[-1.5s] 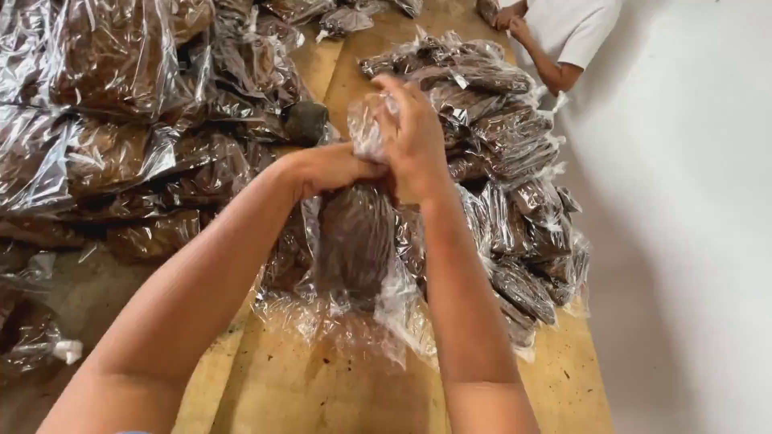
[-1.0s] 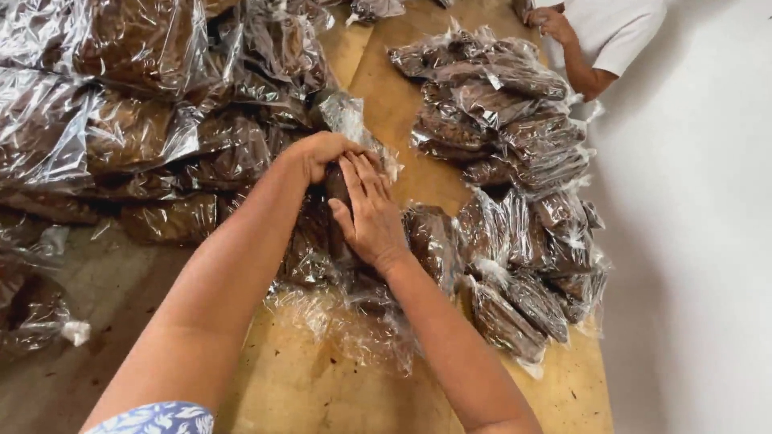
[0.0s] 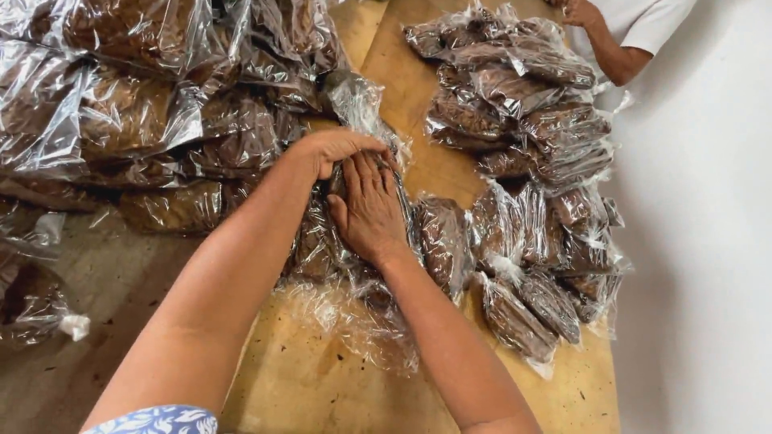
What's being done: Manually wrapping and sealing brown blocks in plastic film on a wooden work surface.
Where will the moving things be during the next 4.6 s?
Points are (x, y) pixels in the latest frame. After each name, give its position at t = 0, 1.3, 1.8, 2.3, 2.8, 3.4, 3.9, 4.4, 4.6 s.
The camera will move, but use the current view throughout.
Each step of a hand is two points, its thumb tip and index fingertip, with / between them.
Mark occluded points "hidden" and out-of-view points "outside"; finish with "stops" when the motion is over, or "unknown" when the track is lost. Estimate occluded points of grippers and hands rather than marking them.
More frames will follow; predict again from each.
brown block in clear plastic bag: (351, 207) (379, 261) (365, 242) (426, 179) (409, 303) (424, 245) (435, 192) (438, 198) (444, 216)
left hand: (395, 150)/(385, 157) (435, 191)/(430, 211) (452, 198)/(424, 207) (486, 134)/(482, 143) (459, 208)/(470, 204) (441, 146)/(439, 135) (445, 118)/(447, 94) (449, 130)/(449, 99) (457, 147)/(455, 73)
right hand: (328, 198)/(345, 153) (619, 52)/(591, 53) (445, 172)/(437, 164) (516, 174)/(499, 198) (466, 183)/(422, 170) (456, 152)/(451, 156) (447, 147)/(455, 133) (453, 151)/(452, 142) (461, 156)/(457, 151)

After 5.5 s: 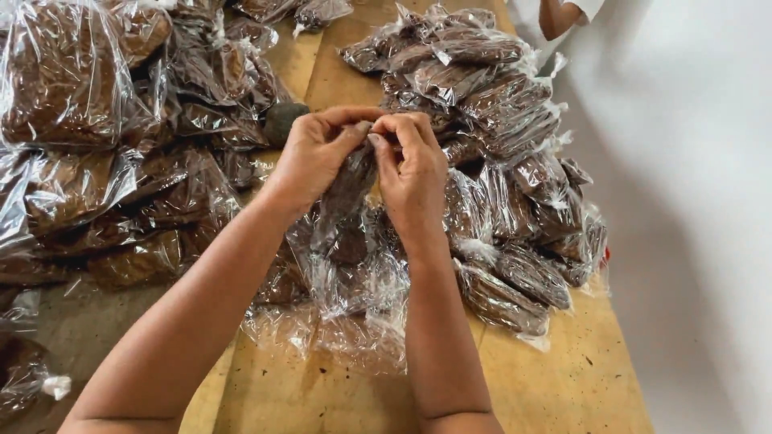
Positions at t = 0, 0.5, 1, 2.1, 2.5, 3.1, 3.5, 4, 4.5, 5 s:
brown block in clear plastic bag: (347, 193) (318, 179) (324, 211) (62, 46) (38, 12) stops
dark brown block in clear plastic bag: (347, 245) (347, 245) (347, 245) (347, 245) (347, 245) (347, 245) (330, 141) (378, 126) (372, 150) (379, 218)
left hand: (368, 135)/(379, 122) (393, 163)/(411, 152) (324, 142)/(340, 135) (145, 79)/(106, 47) (228, 95)/(217, 48) (347, 233)/(369, 217) (343, 114)/(355, 126) (350, 83)/(371, 107) (388, 150)/(385, 121) (403, 178)/(397, 157)
right hand: (380, 136)/(376, 136) (430, 122)/(425, 124) (422, 123)/(420, 110) (358, 178)/(357, 171) (367, 183)/(362, 171) (407, 166)/(408, 151) (466, 119)/(452, 116) (391, 136)/(405, 137) (434, 120)/(407, 123) (469, 115)/(453, 121)

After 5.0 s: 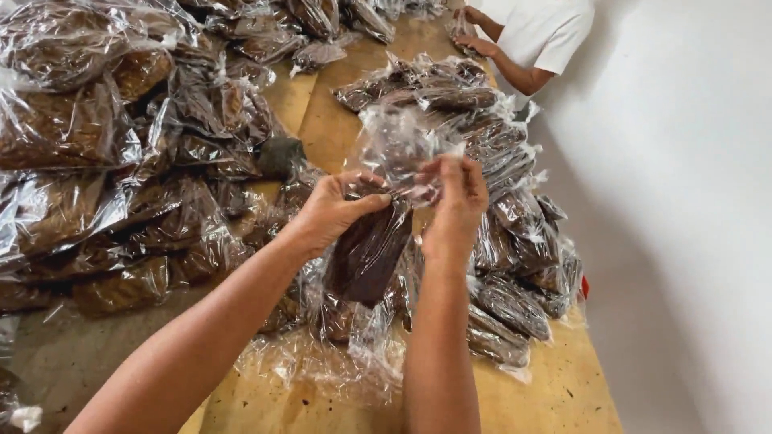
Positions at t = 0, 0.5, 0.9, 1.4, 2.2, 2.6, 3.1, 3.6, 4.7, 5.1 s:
dark brown block in clear plastic bag: (368, 247) (355, 245) (328, 243) (319, 236) (399, 177) (415, 173) (410, 177) (376, 189) (328, 247) (312, 280)
left hand: (391, 210)/(386, 191) (388, 215)/(383, 202) (367, 213)/(364, 196) (364, 216)/(360, 207) (352, 163)/(341, 143) (385, 225)/(373, 209) (394, 241)/(388, 232) (331, 172)/(344, 199) (358, 233)/(362, 211) (352, 226)/(367, 221)
right hand: (452, 155)/(437, 160) (373, 155)/(372, 143) (449, 120)/(457, 93) (441, 122)/(441, 120) (454, 145)/(448, 136) (474, 164)/(470, 157) (470, 162)/(465, 164) (435, 145)/(435, 141) (341, 178)/(336, 179) (322, 202)/(312, 193)

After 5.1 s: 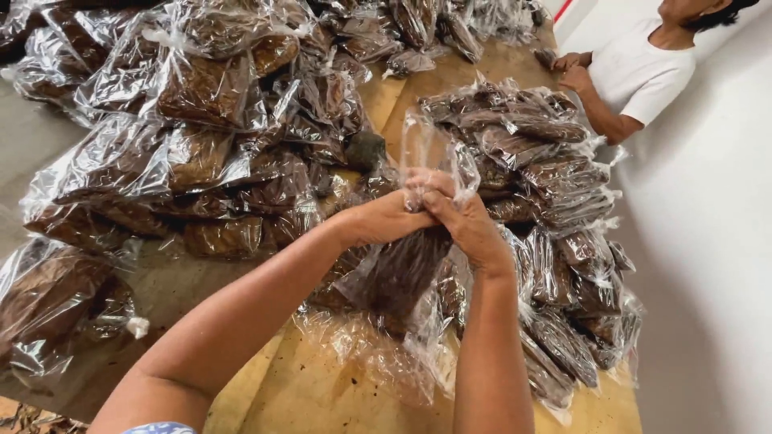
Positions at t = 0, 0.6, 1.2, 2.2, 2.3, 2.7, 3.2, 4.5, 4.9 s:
dark brown block in clear plastic bag: (404, 265) (399, 276) (380, 236) (379, 237) (378, 237) (379, 236) (380, 236) (397, 239) (414, 269)
left hand: (437, 225)/(451, 225) (454, 223)/(452, 219) (389, 179)/(382, 190) (397, 184)/(400, 188) (395, 183)/(399, 188) (391, 179)/(397, 186) (388, 178)/(396, 187) (413, 179)/(406, 181) (466, 243)/(469, 227)
right hand: (417, 198)/(406, 187) (473, 143)/(446, 144) (361, 223)/(377, 191) (353, 231)/(376, 196) (353, 231)/(377, 196) (354, 230)/(378, 197) (354, 230)/(377, 195) (430, 179)/(436, 160) (447, 159)/(432, 166)

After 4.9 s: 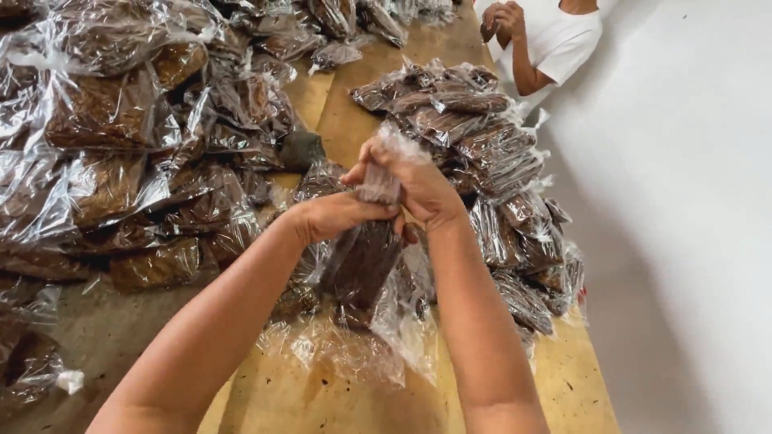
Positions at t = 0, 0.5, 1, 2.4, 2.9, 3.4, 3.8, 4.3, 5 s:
dark brown block in clear plastic bag: (362, 259) (333, 260) (311, 255) (331, 236) (366, 232) (378, 225) (381, 224) (385, 225) (407, 227)
left hand: (406, 224)/(410, 208) (377, 201)/(391, 206) (379, 209)/(356, 234) (376, 197)/(380, 187) (388, 164)/(384, 155) (384, 163)/(393, 154) (395, 162)/(397, 148) (402, 166)/(384, 136) (425, 180)/(427, 152)
right hand: (373, 147)/(360, 156) (387, 211)/(332, 161) (404, 201)/(390, 215) (365, 186)/(360, 188) (400, 157)/(395, 154) (392, 176)/(393, 165) (400, 178)/(400, 166) (406, 181)/(404, 172) (423, 188)/(418, 178)

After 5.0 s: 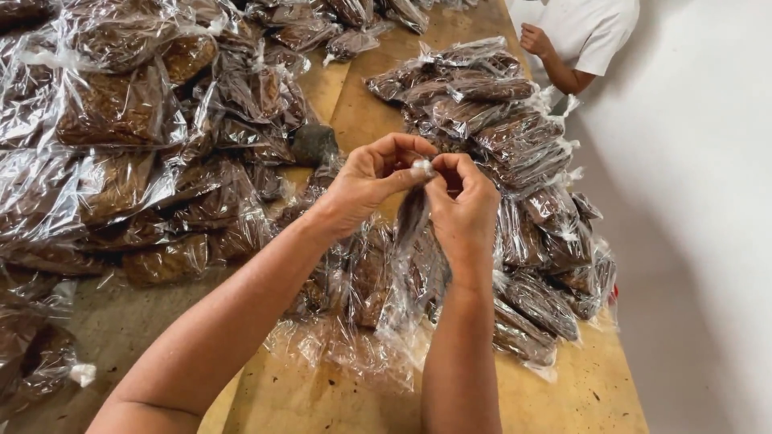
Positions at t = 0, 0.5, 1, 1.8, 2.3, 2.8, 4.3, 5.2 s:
dark brown block in clear plastic bag: (413, 223) (410, 222) (405, 227) (390, 274) (366, 254) (116, 80) (81, 139) (115, 131)
mottled brown block in clear plastic bag: (310, 287) (310, 287) (310, 287) (310, 287) (310, 287) (310, 287) (310, 287) (232, 246)
left hand: (431, 174)/(434, 144) (426, 157)/(423, 140) (435, 171)/(445, 150) (435, 212)/(431, 218) (409, 222)/(409, 206) (138, 0)/(91, 14) (223, 111)/(194, 97) (336, 260)/(323, 284)
right hand: (432, 181)/(426, 172) (432, 167)/(431, 159) (445, 163)/(442, 162) (482, 157)/(475, 157) (468, 153)/(464, 146) (346, 220)/(355, 187) (303, 203)/(320, 176) (315, 185)/(323, 171)

